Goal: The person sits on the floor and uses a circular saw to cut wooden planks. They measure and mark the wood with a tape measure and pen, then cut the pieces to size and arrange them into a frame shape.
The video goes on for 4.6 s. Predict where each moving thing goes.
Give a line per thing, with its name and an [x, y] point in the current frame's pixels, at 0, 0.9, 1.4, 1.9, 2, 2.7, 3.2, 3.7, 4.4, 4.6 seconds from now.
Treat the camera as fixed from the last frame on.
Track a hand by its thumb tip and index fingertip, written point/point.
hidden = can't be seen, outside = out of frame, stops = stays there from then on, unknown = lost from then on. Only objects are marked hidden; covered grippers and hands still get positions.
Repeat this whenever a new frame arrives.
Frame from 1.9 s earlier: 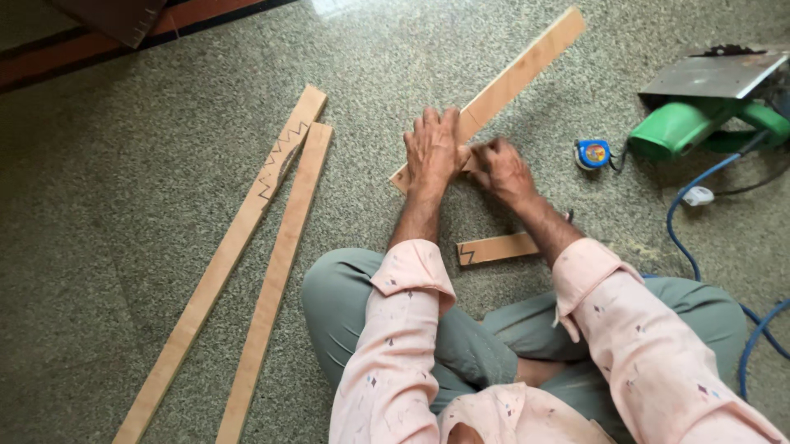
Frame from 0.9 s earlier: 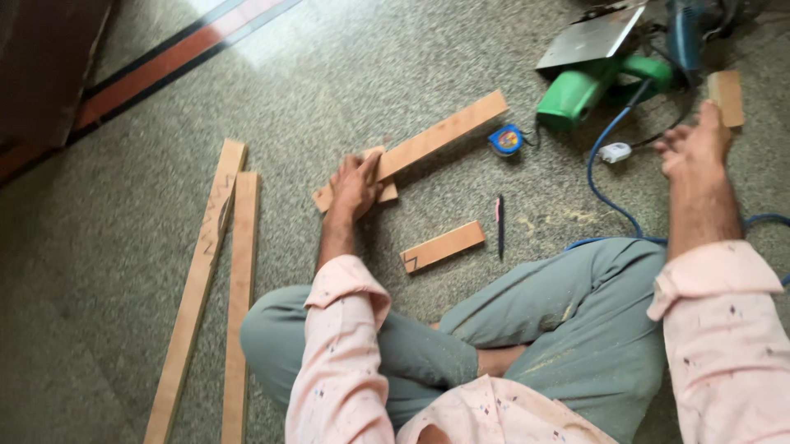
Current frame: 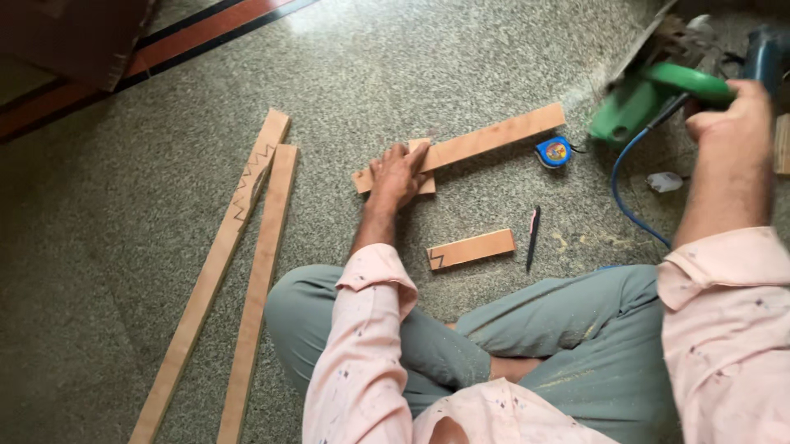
green circular saw: [654, 84] [504, 175] [501, 176] [506, 170] [507, 168] [509, 165] [508, 157] [507, 146] [513, 105] [565, 83]
medium wooden plank: [488, 137] [566, 115] [558, 117] [559, 114] [558, 113] [555, 112] [561, 111] [561, 112] [511, 125] [498, 129]
left hand: [428, 177]/[428, 145] [440, 165]/[432, 136] stops
right hand: [740, 72]/[728, 75] [515, 155]/[520, 136] [491, 158]/[496, 143] [493, 154]/[496, 140] [492, 154]/[496, 141] [489, 152]/[493, 138] [489, 147]/[492, 132] [487, 137]/[491, 122] [510, 91]/[513, 71] [598, 53]/[600, 47]

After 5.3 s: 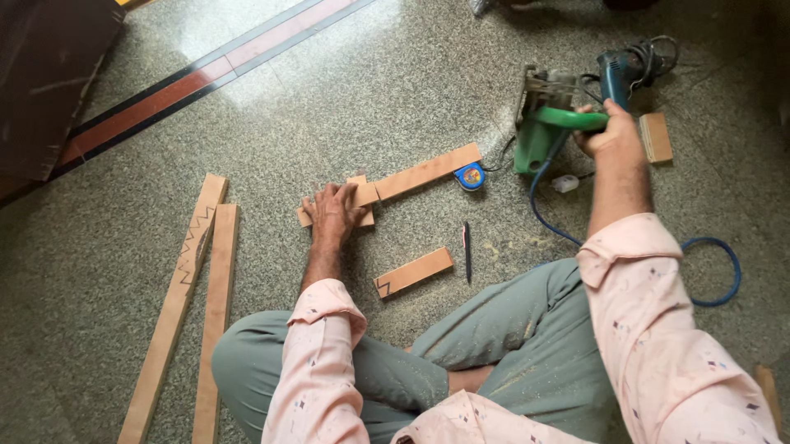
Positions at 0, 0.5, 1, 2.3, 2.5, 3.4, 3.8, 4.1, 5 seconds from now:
green circular saw: [549, 117] [568, 124] [561, 123] stops
long plank with zigzag marks: [165, 327] [165, 327] [165, 327] [165, 327] outside [143, 393] [171, 339] [189, 329] [155, 352]
long plain plank: [214, 343] [214, 343] [214, 343] [214, 343] outside [174, 416] [195, 369] [200, 385] [226, 397]
medium wooden plank: [428, 171] [428, 171] [436, 162] [449, 140] stops
short plain wooden piece: [337, 205] [338, 205] [385, 251] [376, 285] [380, 293] stops
short wooden piece with black markings: [413, 273] [413, 273] [413, 273] [402, 292] stops
small wooden block: [362, 201] [362, 201] [362, 201] [362, 201] [362, 201] [425, 184] [435, 198] stops
left hand: [368, 213]/[356, 187] [367, 211]/[354, 188] [407, 262]/[394, 239] [214, 378]/[137, 358] [222, 405]/[152, 382] [226, 381]/[193, 351] [241, 332]/[215, 302] [225, 312]/[206, 294] [186, 337]/[165, 317]
right hand: [610, 100]/[598, 111] [639, 104]/[628, 106] [418, 177]/[413, 162] [378, 300]/[368, 257] [355, 290]/[349, 254] [403, 226]/[399, 204] [346, 215]/[349, 180] [342, 221]/[352, 198] [369, 303]/[362, 272]

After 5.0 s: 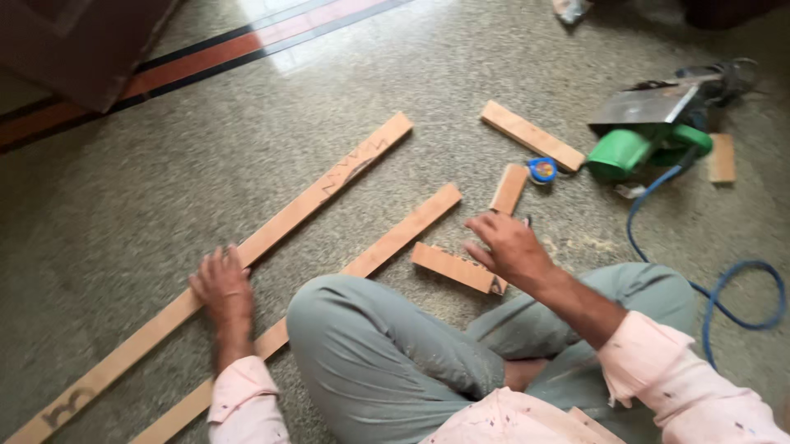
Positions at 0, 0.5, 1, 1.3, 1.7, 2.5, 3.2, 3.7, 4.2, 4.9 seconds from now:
long plank with zigzag marks: [222, 274] [227, 250] [210, 259] [211, 252] [209, 248] [208, 243] [210, 241] [224, 245] stops
long plain plank: [284, 331] [273, 331] [276, 346] stops
short plain wooden piece: [454, 268] [451, 259] [446, 169] [422, 139] [419, 138] [418, 144] stops
short wooden piece with black markings: [469, 266] [469, 266] [469, 266] [469, 266] [469, 266] [469, 266] [469, 266] [469, 266] [471, 258] [473, 247]
left hand: [252, 265]/[235, 242] [313, 315]/[302, 292] [268, 272]/[233, 247] [233, 258]/[216, 232] [227, 254]/[212, 227] [226, 254]/[202, 226] [223, 256]/[206, 229] [225, 266]/[237, 254] [547, 273]/[543, 219] [447, 285]/[463, 237]
right hand: [466, 252]/[466, 220] [464, 277]/[461, 246] [443, 190]/[453, 157] [418, 156]/[431, 131] [415, 157]/[427, 131] [395, 138]/[411, 106] [393, 136]/[403, 104] [473, 132]/[472, 137] [550, 206]/[490, 219] [489, 260]/[489, 244]

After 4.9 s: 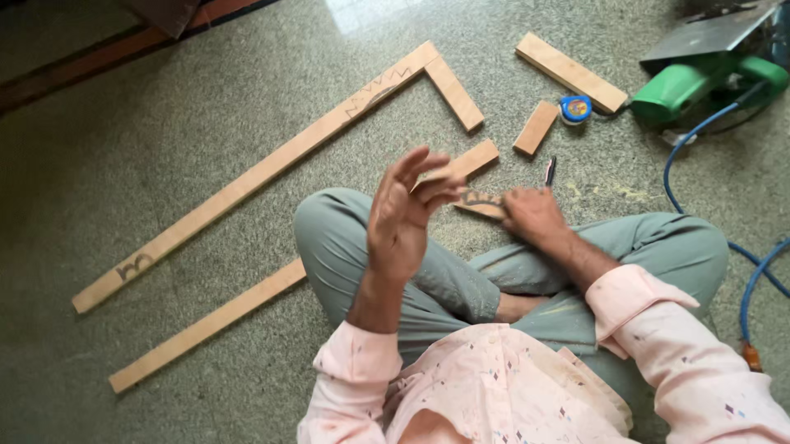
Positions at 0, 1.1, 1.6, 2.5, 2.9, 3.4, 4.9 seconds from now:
short wooden piece with black markings: [491, 206] [566, 172] stops
left hand: [396, 191]/[423, 150] [296, 299]/[271, 267] [291, 295]/[275, 275] [288, 291]/[272, 272] [288, 293]/[272, 273] [288, 293]/[271, 272] [281, 272]/[251, 255]
right hand: [507, 221]/[510, 204] [491, 154]/[499, 148] [487, 138]/[493, 130] [485, 140]/[491, 128] [484, 140]/[487, 128] [484, 140]/[487, 128] [553, 89]/[556, 86]

